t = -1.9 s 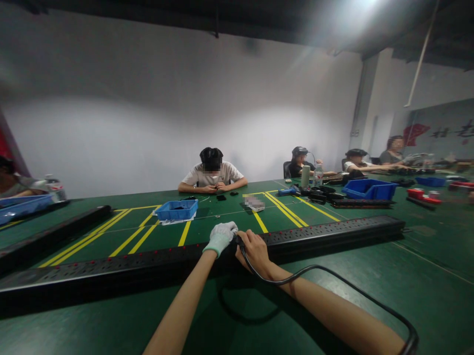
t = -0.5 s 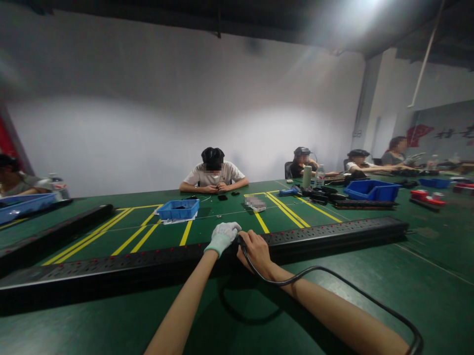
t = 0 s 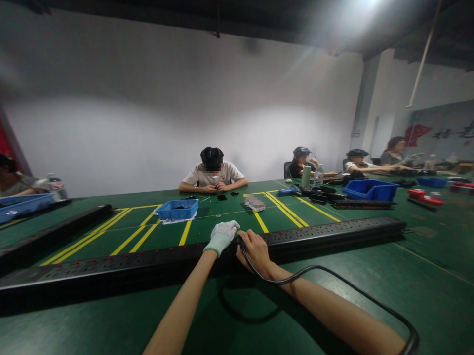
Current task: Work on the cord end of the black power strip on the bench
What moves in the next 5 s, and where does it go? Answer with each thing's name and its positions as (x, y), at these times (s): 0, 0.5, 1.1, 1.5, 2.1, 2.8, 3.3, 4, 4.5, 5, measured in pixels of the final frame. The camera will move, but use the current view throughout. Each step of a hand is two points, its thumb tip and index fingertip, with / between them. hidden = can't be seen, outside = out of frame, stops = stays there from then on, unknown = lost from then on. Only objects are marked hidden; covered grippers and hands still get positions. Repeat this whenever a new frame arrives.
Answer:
long black power strip: (229, 254) (228, 256) (229, 255) (229, 255) (228, 255) (222, 253) (220, 254) (218, 256) (222, 254) (253, 255)
black power cord with plug: (313, 266) (313, 267) (313, 267) (313, 266) (312, 266) (305, 252) (296, 250) (297, 247) (293, 244) (337, 271)
left hand: (235, 227)/(239, 228) (235, 229)/(238, 229) (238, 228)/(237, 229) (238, 228)/(234, 228) (239, 225)/(236, 231) (225, 232)/(220, 232) unknown
right hand: (241, 247)/(238, 235) (241, 246)/(238, 235) (241, 247)/(238, 236) (241, 247)/(237, 235) (238, 245)/(238, 235) (233, 231)/(233, 228) (224, 244)/(226, 237) (222, 246)/(227, 236) (224, 247)/(226, 236) (262, 242)/(265, 238)

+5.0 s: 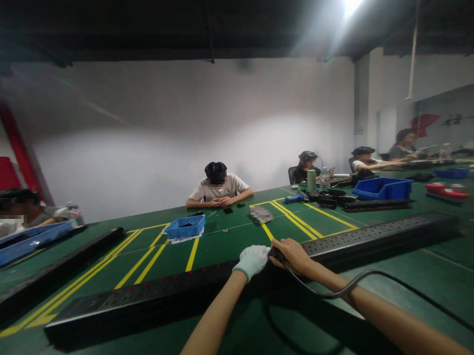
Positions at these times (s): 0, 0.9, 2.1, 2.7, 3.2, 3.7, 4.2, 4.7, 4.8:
black power cord with plug: (354, 282) (357, 287) (359, 289) stops

